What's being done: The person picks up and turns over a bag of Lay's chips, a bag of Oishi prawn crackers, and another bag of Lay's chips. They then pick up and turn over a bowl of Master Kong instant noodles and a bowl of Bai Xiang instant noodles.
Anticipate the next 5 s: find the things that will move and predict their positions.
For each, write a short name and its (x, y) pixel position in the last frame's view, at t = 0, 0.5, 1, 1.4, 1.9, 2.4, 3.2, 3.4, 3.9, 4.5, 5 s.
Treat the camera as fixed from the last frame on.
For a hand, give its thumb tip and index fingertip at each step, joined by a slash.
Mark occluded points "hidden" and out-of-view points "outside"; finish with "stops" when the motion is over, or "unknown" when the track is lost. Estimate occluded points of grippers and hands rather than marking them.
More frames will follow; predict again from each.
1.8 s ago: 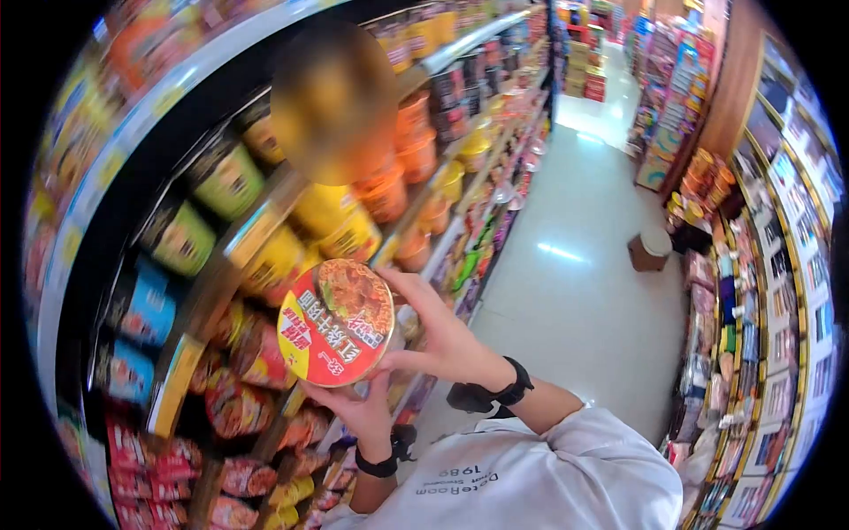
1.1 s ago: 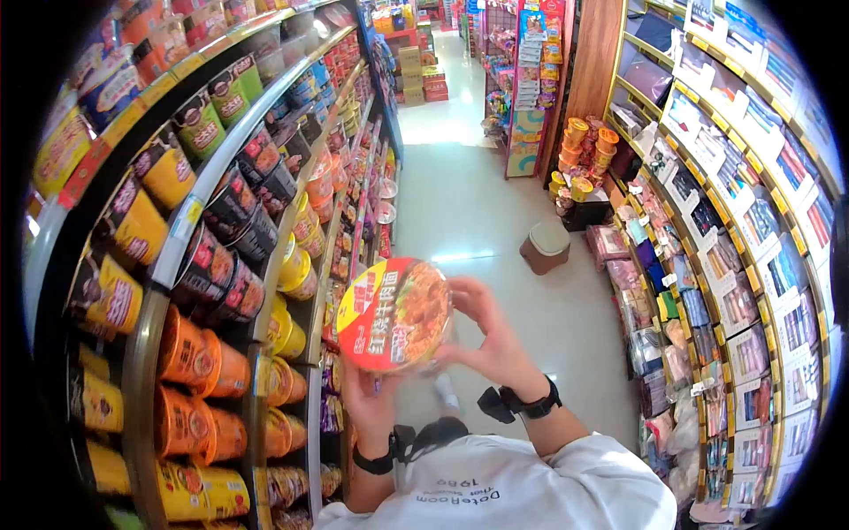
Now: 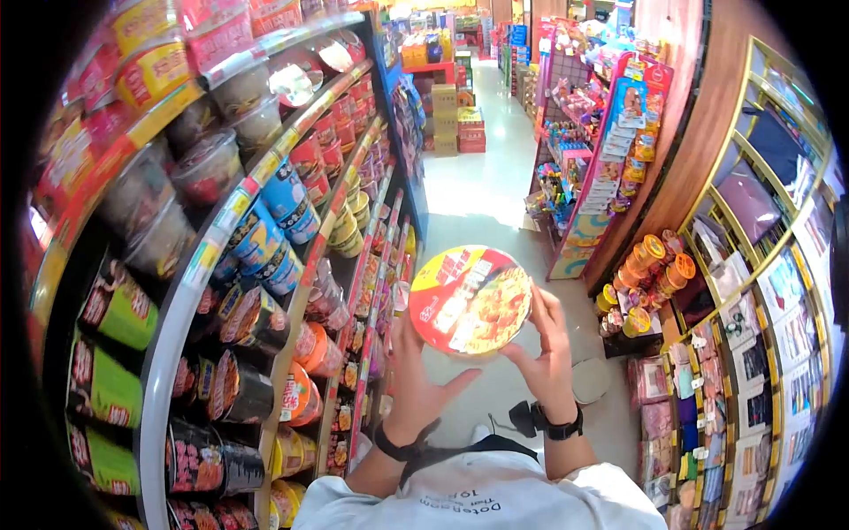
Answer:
red and yellow instant noodle bowl: (470, 302) (477, 166) (492, 110) (505, 83) (501, 73) (496, 63) (511, 52) (515, 53) (511, 49) (501, 67) (485, 81)
left hand: (475, 369)/(410, 304) (486, 202)/(444, 159) (488, 137)/(465, 102) (504, 101)/(484, 79) (498, 87)/(483, 73) (490, 71)/(478, 61) (505, 57)/(502, 52) (507, 59)/(506, 53) (501, 52)/(516, 50) (499, 76)/(513, 67) (485, 89)/(501, 82)
right hand: (492, 347)/(526, 284) (513, 170)/(512, 154) (514, 109)/(516, 106) (522, 81)/(520, 84) (511, 70)/(514, 71) (504, 62)/(510, 63) (515, 53)/(524, 50) (516, 52)/(526, 50) (503, 50)/(514, 47) (488, 64)/(494, 62) (472, 76)/(474, 75)

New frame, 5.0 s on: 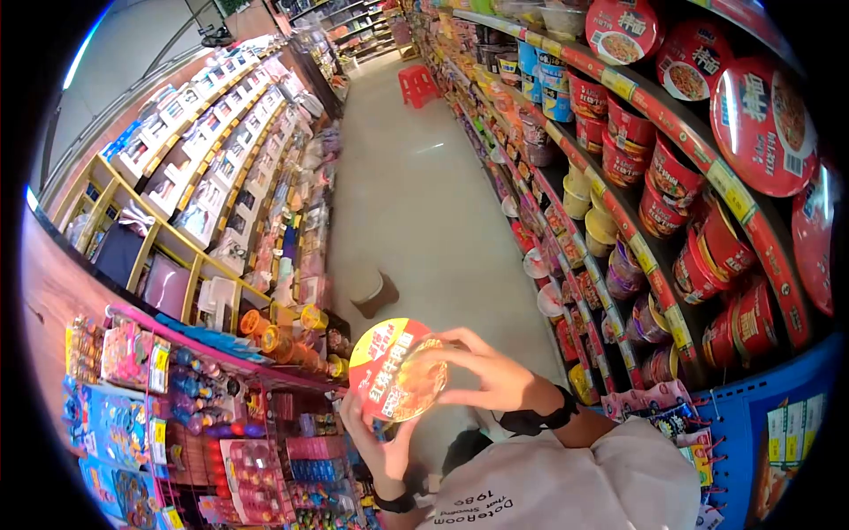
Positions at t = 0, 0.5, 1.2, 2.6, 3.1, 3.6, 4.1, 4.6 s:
red and yellow instant noodle bowl: (398, 371) (370, 237) (384, 161) (354, 83) (344, 77) (350, 68) (362, 53) (388, 40)
left hand: (416, 415)/(359, 388) (373, 281)/(343, 244) (376, 189)/(359, 162) (349, 96)/(344, 91) (342, 89)/(335, 84) (347, 77)/(342, 73) (358, 61)/(356, 56) (382, 48)/(382, 42)
right hand: (440, 396)/(421, 355) (387, 269)/(385, 225) (390, 180)/(415, 144) (356, 86)/(365, 74) (350, 74)/(354, 67) (353, 68)/(359, 62) (364, 53)/(370, 50) (390, 43)/(396, 37)

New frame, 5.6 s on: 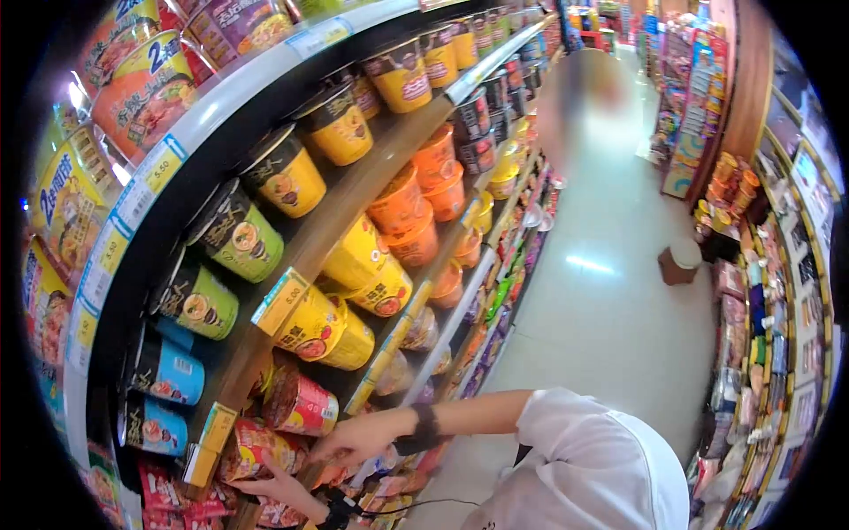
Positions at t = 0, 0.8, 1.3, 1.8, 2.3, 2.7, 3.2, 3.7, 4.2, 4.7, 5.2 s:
blue Bai Xiang instant noodle bowl: (527, 49) (527, 49) (527, 49) (527, 49) (527, 49) (527, 51) (537, 48) (561, 45) (594, 39) (609, 40) (608, 38)
left hand: (257, 451)/(225, 478) (474, 294)/(451, 290) (601, 180)/(600, 169) (583, 89)/(578, 80) (549, 45)/(537, 43) (538, 44)/(518, 46) (548, 54)/(530, 49) (567, 54)/(548, 46) (596, 44)/(584, 34) (606, 42)/(598, 38) (604, 38)/(598, 36)
right hand: (341, 467)/(314, 461) (594, 297)/(579, 291) (653, 217)/(644, 212) (642, 140)/(639, 138) (584, 64)/(579, 58) (539, 46)/(536, 42) (555, 41)/(549, 34) (582, 37)/(573, 28) (605, 33)/(603, 31) (612, 36)/(616, 34) (611, 34)/(615, 34)

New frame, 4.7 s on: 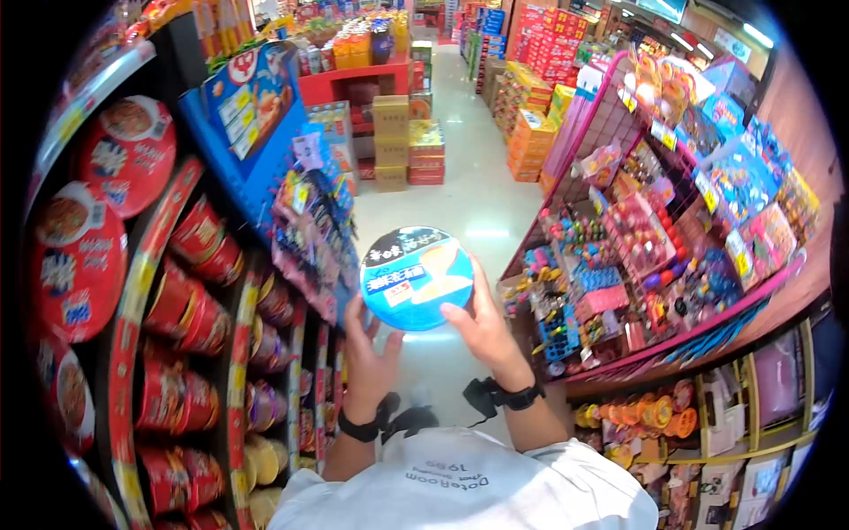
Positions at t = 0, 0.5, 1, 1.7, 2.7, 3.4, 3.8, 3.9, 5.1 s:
blue Bai Xiang instant noodle bowl: (418, 280) (416, 183) (428, 124) (415, 92) (386, 76) (392, 95) stops
left hand: (401, 330)/(362, 293) (400, 200)/(376, 181) (422, 130)/(402, 117) (402, 86)/(398, 82) (384, 63)/(382, 64) (386, 87)/(386, 84) (387, 87)/(387, 83) (386, 88)/(386, 85) (381, 63)/(382, 62)
right hand: (440, 308)/(460, 251) (431, 179)/(449, 157) (445, 114)/(453, 106) (420, 83)/(429, 79) (393, 72)/(395, 69) (398, 83)/(395, 88) (395, 72)/(394, 78) (396, 73)/(394, 78) (398, 67)/(405, 64)

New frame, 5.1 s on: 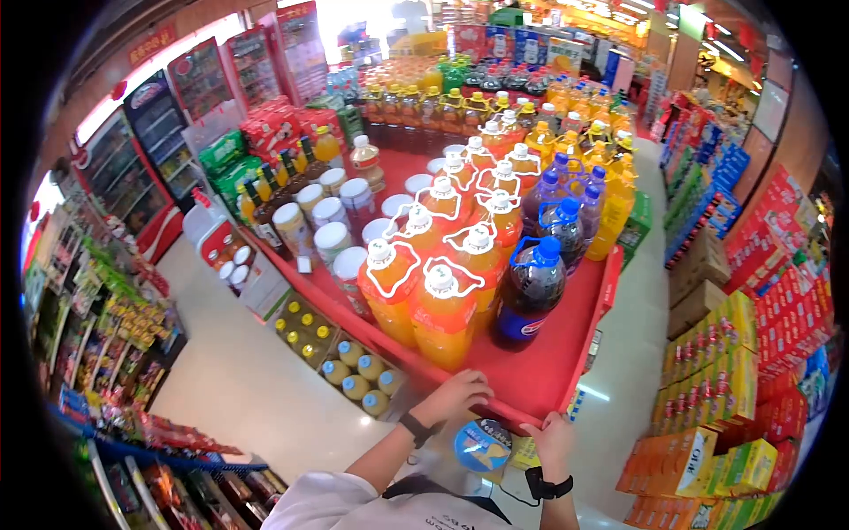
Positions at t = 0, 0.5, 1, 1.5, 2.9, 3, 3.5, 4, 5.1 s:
left hand: (484, 402)/(490, 395) (487, 405)/(492, 389) (462, 422)/(462, 404) outside/(278, 527) unknown
right hand: (523, 428)/(547, 431) (529, 429)/(547, 432) (529, 424)/(550, 430) (444, 478)/(446, 474) unknown

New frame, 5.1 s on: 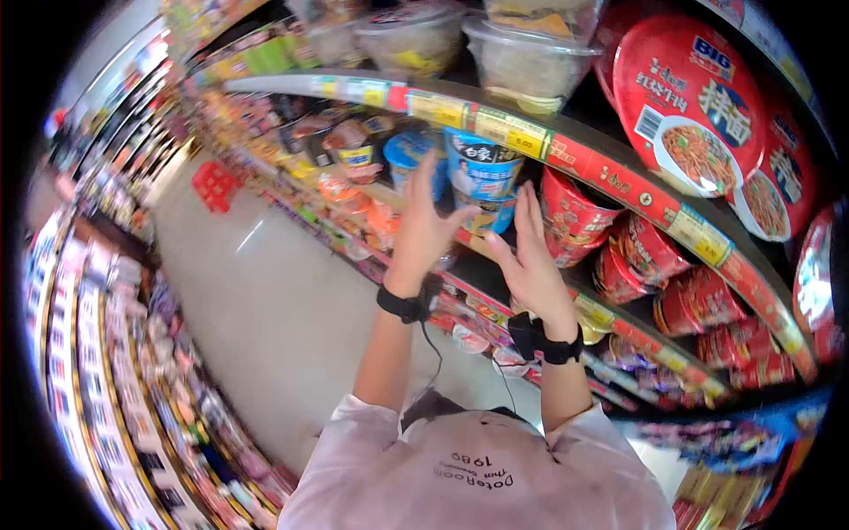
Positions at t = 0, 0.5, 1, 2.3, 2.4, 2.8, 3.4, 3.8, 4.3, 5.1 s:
blue Bai Xiang instant noodle bowl: (483, 167) (462, 169) (460, 202) outside outside outside hidden hidden hidden hidden
left hand: (474, 211)/(429, 153) (463, 197)/(429, 126) (444, 260)/(415, 185) outside/(691, 527) outside/(698, 528) (739, 523)/(742, 519) unknown
right hand: (488, 236)/(522, 189) (461, 185)/(501, 159) (469, 264)/(501, 227) outside outside unknown

